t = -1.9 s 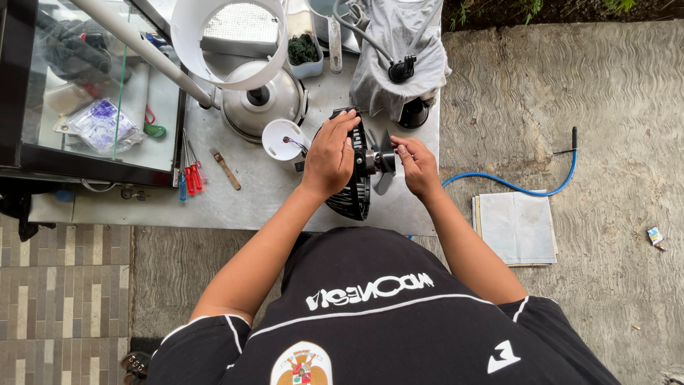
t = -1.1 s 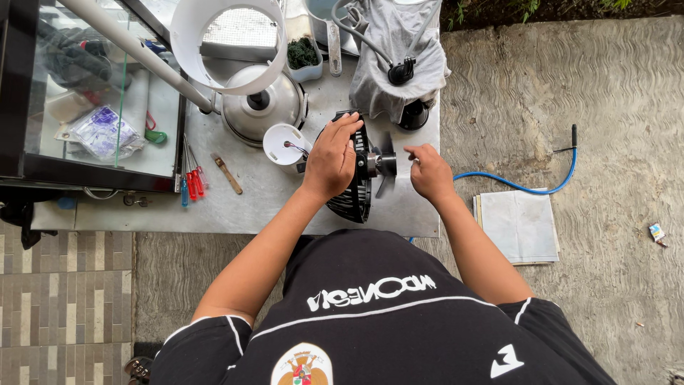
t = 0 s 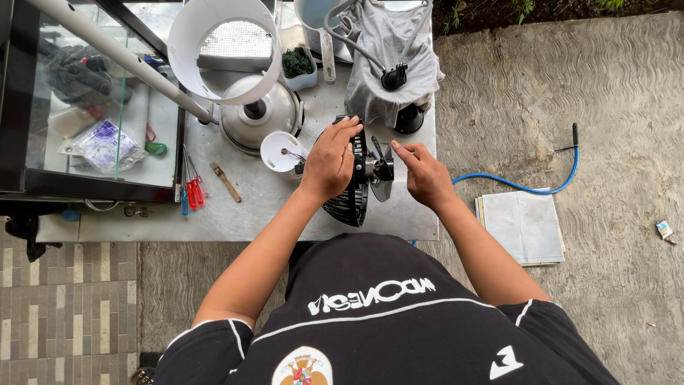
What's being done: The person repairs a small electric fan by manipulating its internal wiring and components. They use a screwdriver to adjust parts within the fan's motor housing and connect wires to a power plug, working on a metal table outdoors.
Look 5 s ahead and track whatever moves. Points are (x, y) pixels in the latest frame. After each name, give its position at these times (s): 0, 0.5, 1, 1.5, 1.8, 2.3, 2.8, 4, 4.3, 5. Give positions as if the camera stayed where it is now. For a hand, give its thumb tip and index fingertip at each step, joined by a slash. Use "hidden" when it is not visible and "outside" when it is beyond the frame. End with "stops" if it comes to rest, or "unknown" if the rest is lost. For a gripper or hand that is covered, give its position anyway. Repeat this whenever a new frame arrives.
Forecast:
black fan head with grille and blades: (351, 171) (349, 172) (350, 172) (350, 172) (344, 170) (340, 162) (340, 156) stops
left hand: (347, 145)/(360, 126) (348, 145)/(360, 127) (352, 147)/(365, 130) (348, 147)/(362, 127) (333, 143)/(337, 123) (324, 151)/(316, 130) (301, 152)/(296, 135) (202, 171)/(196, 156) (203, 172)/(200, 153) (224, 164)/(219, 138)
right hand: (410, 163)/(393, 143) (411, 167)/(386, 158) (418, 158)/(404, 141) (404, 161)/(399, 139) (395, 157)/(392, 141) (386, 151)/(384, 139) (400, 138)/(398, 132) (253, 107)/(246, 83) (254, 100)/(251, 96) (279, 136)/(271, 133)

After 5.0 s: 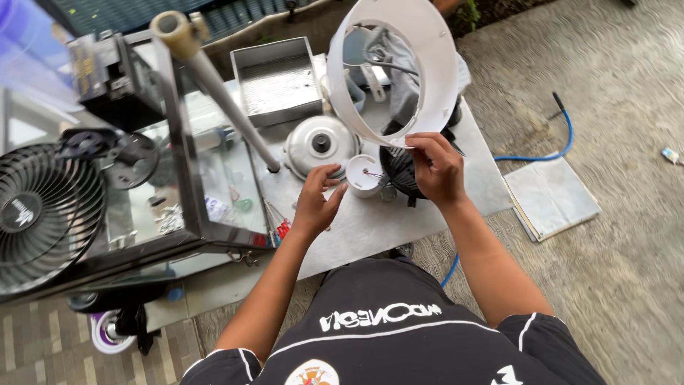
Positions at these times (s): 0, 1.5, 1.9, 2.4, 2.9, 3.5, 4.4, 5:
black fan head with grille and blades: (408, 169) (408, 169) (441, 162) (441, 164) (446, 164) (456, 161) (483, 146) (472, 153)
large white plastic ring: (393, 71) (539, 96) (543, 82) (521, 51) (461, 52) (494, 45) stops
white cylindrical fan housing: (364, 175) (364, 175) (364, 175) (364, 175) (364, 175) (364, 175) (404, 166) (407, 168)
left hand: (346, 187)/(338, 165) (457, 134)/(444, 107) (450, 143)/(427, 120) (464, 163)/(429, 130) (449, 154)/(444, 132) (467, 153)/(432, 134) (414, 182)/(380, 163) (393, 185)/(375, 165)
right hand: (413, 145)/(410, 143) (576, 115)/(583, 75) (570, 103)/(583, 85) (556, 77)/(541, 80) (493, 63)/(485, 73) (482, 163)/(481, 136) (532, 132)/(512, 135) (526, 138)/(510, 145)

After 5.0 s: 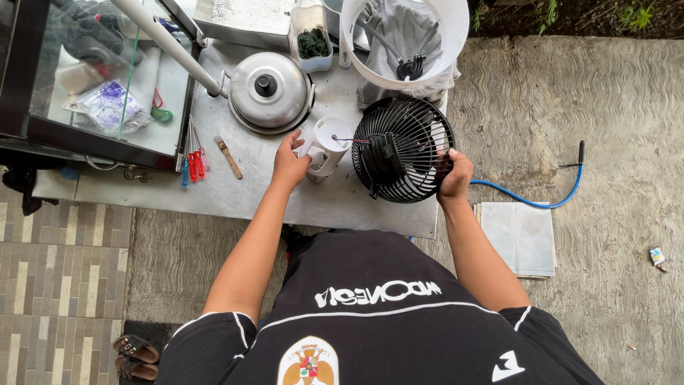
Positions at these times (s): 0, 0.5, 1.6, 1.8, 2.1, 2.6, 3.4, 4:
white cylindrical fan housing: (329, 143) (318, 143) (359, 147) (364, 147) (364, 146) (358, 135) (359, 128) (365, 141)
small green circuit board with wires: hidden hidden (314, 149) (314, 149) (314, 149) (302, 135) (307, 123) (320, 129)
left hand: (309, 158)/(298, 129) (300, 149)/(296, 128) (379, 178)/(378, 148) (384, 182)/(378, 146) (380, 176)/(373, 134) (360, 153)/(348, 112) (357, 152)/(337, 103) (378, 180)/(366, 149)
right hand: (456, 151)/(439, 153) (451, 152)/(438, 150) (453, 149)/(448, 133) (451, 146)/(456, 131) (409, 154)/(413, 131) (367, 188)/(390, 122) (362, 153)/(389, 124) (379, 158)/(388, 109)

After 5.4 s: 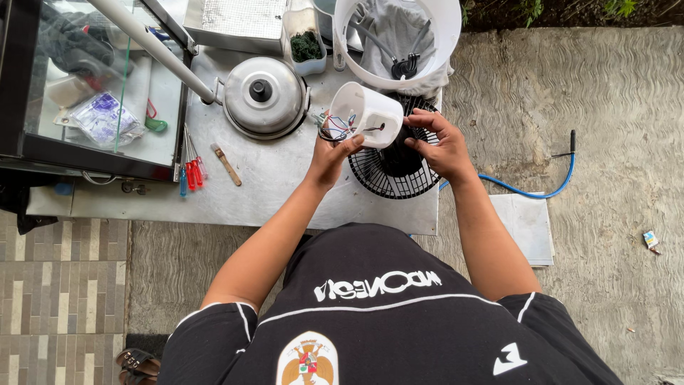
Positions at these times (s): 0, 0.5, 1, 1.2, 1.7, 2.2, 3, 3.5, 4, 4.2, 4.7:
white cylindrical fan housing: (366, 115) (393, 145) (390, 143) (394, 146) (373, 123) (371, 124) (389, 130) (395, 138) (385, 140) (392, 144) (398, 149)
small green circuit board with wires: (325, 120) (364, 148) (364, 148) (368, 152) (340, 128) (340, 124) (366, 130) (371, 146) (362, 143) (370, 146) (379, 154)
left hand: (360, 139)/(351, 110) (391, 178)/(381, 116) (389, 178)/(379, 115) (388, 181)/(381, 118) (371, 153)/(354, 109) (372, 157)/(355, 102) (388, 165)/(375, 101) (399, 179)/(386, 105) (386, 173)/(377, 110) (387, 177)/(386, 116) (395, 182)/(390, 120)
right hand: (406, 145)/(408, 123) (403, 141)/(405, 123) (406, 142)/(407, 125) (405, 143)/(405, 123) (404, 138)/(406, 122) (402, 132)/(402, 115) (408, 131)/(407, 117) (406, 139)/(406, 117) (404, 142)/(404, 128) (402, 142)/(402, 126) (417, 144)/(405, 115)

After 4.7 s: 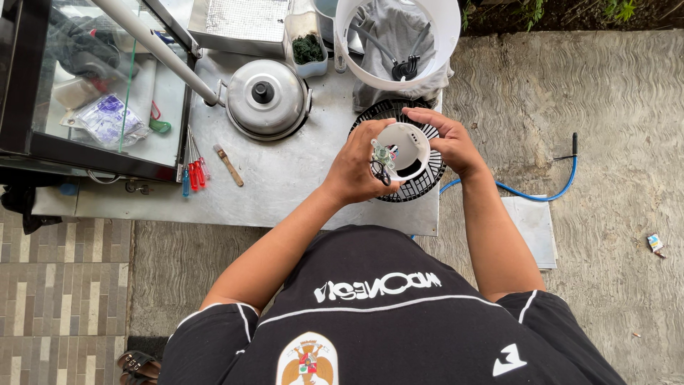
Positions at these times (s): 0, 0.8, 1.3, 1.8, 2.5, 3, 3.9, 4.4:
white cylindrical fan housing: (401, 151) (407, 143) (404, 129) (406, 144) (387, 131) (388, 153) (383, 162) (373, 170)
small green circuit board with wires: (382, 156) (377, 153) (356, 149) (354, 162) (336, 141) (340, 150) (354, 147) (347, 139)
left hand: (397, 184)/(392, 122) (405, 179)/(386, 108) (389, 167)/(374, 115) (391, 177)/(379, 124) (335, 152)/(341, 134) (331, 160)/(341, 150) (349, 155)/(351, 149) (339, 147)/(343, 142)
right hand: (420, 145)/(408, 117) (425, 164)/(413, 111) (421, 149)/(416, 106) (417, 174)/(416, 114) (394, 161)/(409, 108) (375, 173)/(403, 125) (371, 183)/(395, 124) (365, 209)/(371, 128)

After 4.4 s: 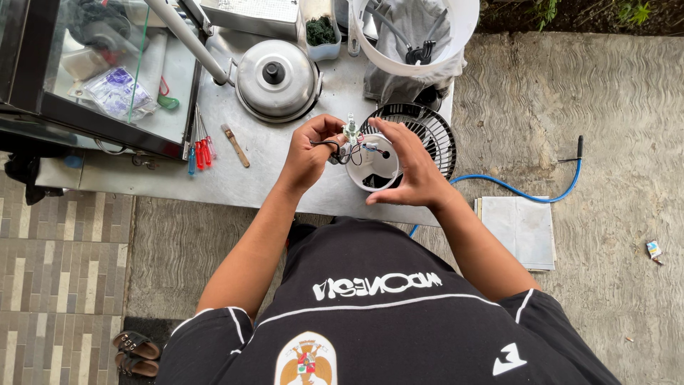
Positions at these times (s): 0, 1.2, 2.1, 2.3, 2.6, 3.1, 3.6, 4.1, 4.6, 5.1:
white cylindrical fan housing: (375, 163) (354, 137) stops
small green circuit board with wires: (351, 130) (274, 102) (205, 83) (182, 111) (182, 111) (182, 111) (182, 111) (182, 111) (182, 111) hidden
small black plastic mounting bracket: hidden hidden hidden hidden hidden outside (21, 18) outside (144, 48) (255, 69)
left hand: (342, 138)/(347, 133) (286, 136)/(285, 127) (285, 130)/(287, 116) (277, 128)/(280, 117) (241, 118)/(237, 113) (99, 128)/(83, 120) (48, 133)/(34, 123) (24, 121)/(9, 113) (116, 122)/(95, 113) (273, 94)/(239, 50)
right hand: (367, 202)/(377, 120) (325, 115)/(324, 92) (310, 115)/(303, 78) (303, 98)/(294, 68) (256, 88)/(249, 76) (128, 73)/(119, 59) (51, 60)/(86, 56) (20, 29)/(1, 9) (191, 56)/(182, 43) (293, 90)/(287, 70)

